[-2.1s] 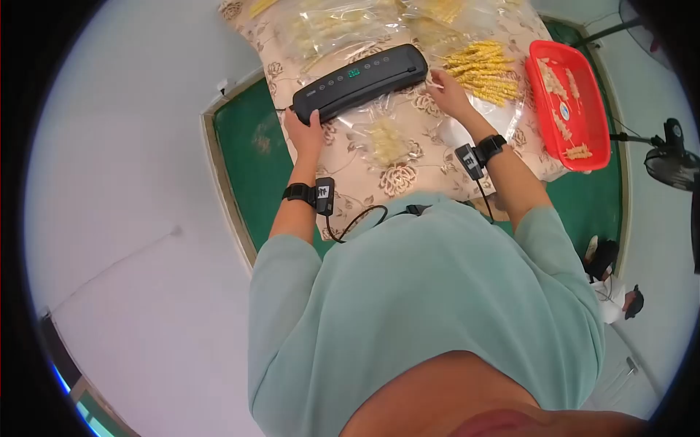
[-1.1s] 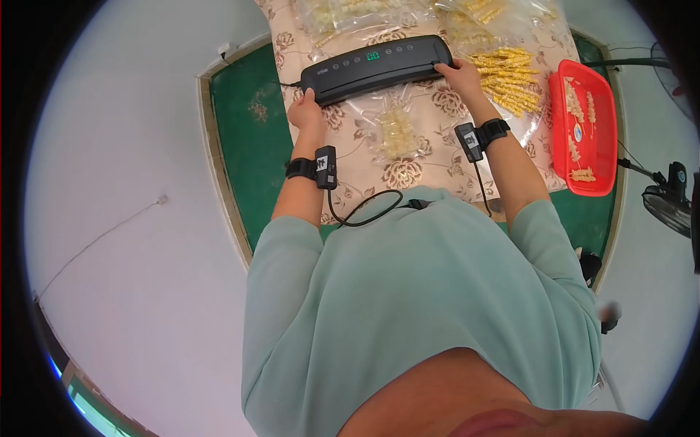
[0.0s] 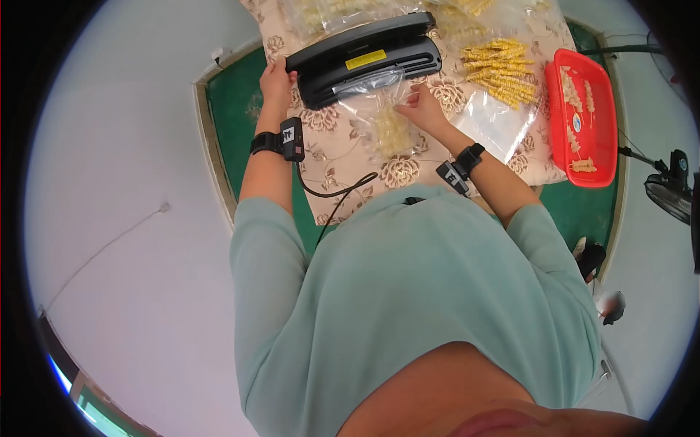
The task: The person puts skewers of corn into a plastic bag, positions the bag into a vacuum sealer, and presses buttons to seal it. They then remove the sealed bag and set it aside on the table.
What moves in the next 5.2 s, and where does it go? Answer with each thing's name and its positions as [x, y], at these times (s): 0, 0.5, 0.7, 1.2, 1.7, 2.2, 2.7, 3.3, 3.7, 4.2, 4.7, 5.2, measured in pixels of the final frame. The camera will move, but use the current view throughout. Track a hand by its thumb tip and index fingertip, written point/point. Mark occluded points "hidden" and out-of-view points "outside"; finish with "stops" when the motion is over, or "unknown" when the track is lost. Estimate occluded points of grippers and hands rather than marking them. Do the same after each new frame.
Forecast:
clear bag of skewers: [386, 120] [392, 103] [439, 37] outside hidden hidden hidden hidden hidden hidden hidden hidden
clear plastic bag: hidden hidden hidden hidden hidden [499, 130] [499, 133] [481, 162] [436, 170] [392, 157] [403, 149] [419, 148]
left hand: [281, 58]/[285, 61] [338, 115]/[352, 121] [344, 123]/[353, 128] [346, 120]/[352, 128] [345, 121]/[351, 129] [345, 121]/[352, 127] [351, 122]/[354, 127] [454, 148]/[452, 160] [418, 160]/[418, 158] [365, 177]/[352, 181] [412, 177]/[406, 178] [426, 169]/[419, 173]
right hand: [399, 106]/[412, 90] [414, 100]/[412, 98] [469, 42]/[468, 42] outside [535, 61]/[531, 59] [478, 160]/[487, 141] [480, 163]/[481, 154] [470, 192]/[474, 191] [446, 210]/[449, 208] [410, 175]/[404, 176] [429, 172]/[417, 168] [584, 155]/[584, 152]

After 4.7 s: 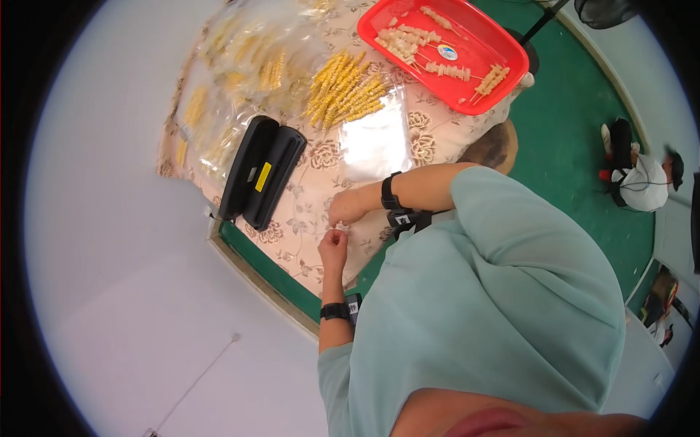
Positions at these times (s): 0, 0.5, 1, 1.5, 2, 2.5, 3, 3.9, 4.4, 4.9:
clear plastic bag: [312, 224] [323, 214] [320, 207] [325, 204] [324, 215] [326, 215] [325, 221] [326, 216] [330, 210] [324, 210]
pale food skewer: [448, 71] [448, 71] [447, 74] [393, 109] [362, 174] [349, 185] [327, 203] [325, 205] [320, 208] [314, 209]
left hand: [345, 233]/[341, 236] [347, 221]/[347, 227] [338, 213]/[336, 213] [348, 200]/[341, 191] [349, 196]/[338, 188] [352, 193]/[343, 183] [353, 196]/[346, 184] [360, 195]/[350, 186] [359, 198]/[348, 191] [352, 205]/[342, 197]
right hand: [345, 223]/[337, 227] [471, 73]/[469, 70] [481, 76]/[479, 75] [433, 101]/[431, 97] [390, 155]/[388, 155] [365, 174]/[366, 171] [353, 185]/[352, 184] [351, 200]/[352, 198] [392, 131]/[388, 130] [467, 29]/[470, 24]

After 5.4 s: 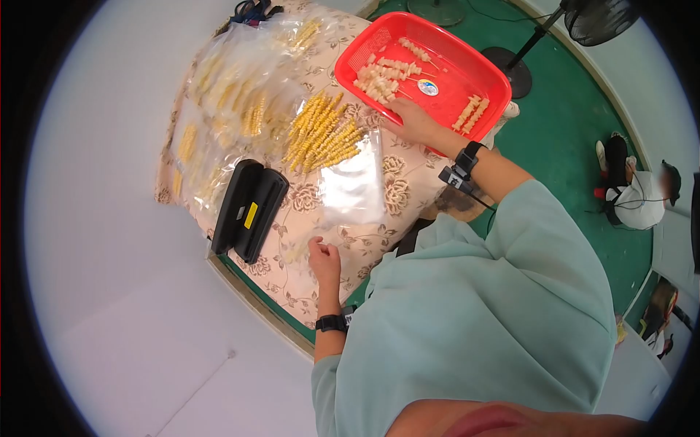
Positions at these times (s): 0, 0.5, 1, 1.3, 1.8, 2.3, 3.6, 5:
pale food skewer: [399, 67] [399, 68] [380, 70] [338, 204] [320, 246] [300, 262] hidden [290, 273]
pale food skewer: hidden hidden hidden [373, 85] [373, 85] [373, 85] [386, 73] [337, 220]
left hand: [330, 246]/[321, 239] [335, 249]/[322, 245] [332, 252]/[330, 252] [327, 246]/[325, 247] [325, 247]/[323, 247] [323, 247]/[321, 248] [323, 248]/[322, 250] [317, 249]/[316, 252]
right hand: [385, 124]/[386, 107] [436, 76]/[435, 77] [422, 83]/[423, 79] [379, 181]/[377, 179] [340, 233]/[344, 230] [329, 249]/[330, 244] [413, 84]/[415, 84] [366, 203]/[364, 201]

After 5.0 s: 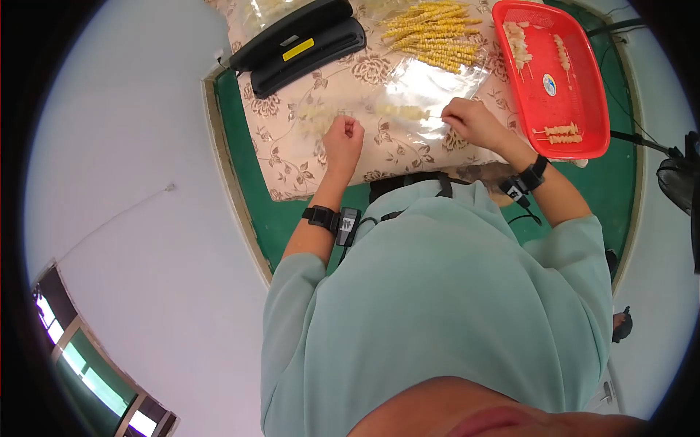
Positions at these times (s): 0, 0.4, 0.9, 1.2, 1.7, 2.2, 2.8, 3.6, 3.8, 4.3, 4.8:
clear plastic bag: [323, 120] [323, 124] [322, 128] [325, 127] [347, 126] [315, 104] [288, 104] [315, 107] [323, 107] [330, 102] [329, 102]
pale food skewer: [316, 127] [314, 128] [309, 140] [307, 136] hidden hidden hidden hidden hidden hidden hidden
pale food skewer: [401, 111] [332, 117] [317, 126] [309, 126] hidden hidden hidden hidden hidden hidden hidden
left hand: [357, 123]/[354, 125] [360, 123]/[357, 124] [357, 121]/[355, 124] [344, 115]/[344, 116] [348, 104]/[352, 90] [287, 89]/[288, 90] [257, 108]/[259, 109] [278, 103]/[283, 99] [288, 95]/[291, 95] [294, 93]/[295, 96] [293, 92]/[295, 95]
right hand: [448, 119]/[447, 115] [374, 126]/[376, 125] [353, 134]/[357, 131] [362, 125]/[360, 124] [363, 151]/[370, 147] [335, 107]/[339, 85] [284, 109]/[283, 88] [315, 86]/[318, 90] [326, 82]/[329, 87] [332, 74]/[338, 78] [333, 75]/[340, 79]

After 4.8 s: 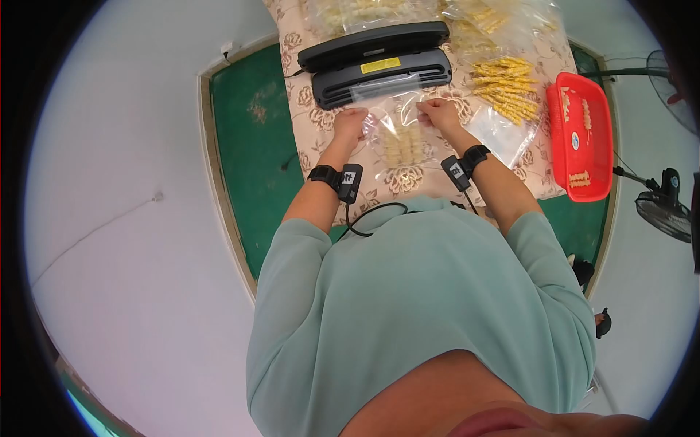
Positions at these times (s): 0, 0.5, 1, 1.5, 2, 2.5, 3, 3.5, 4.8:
left hand: [367, 110]/[367, 114] [346, 97]/[347, 104] [321, 56]/[314, 49] [347, 103]/[344, 89] [408, 103]/[399, 71] stops
right hand: [417, 104]/[420, 108] [437, 83]/[441, 78] [432, 43]/[427, 24] [444, 90]/[439, 72] [417, 68]/[421, 52] [430, 76]/[434, 60] [526, 173]/[531, 173] unknown

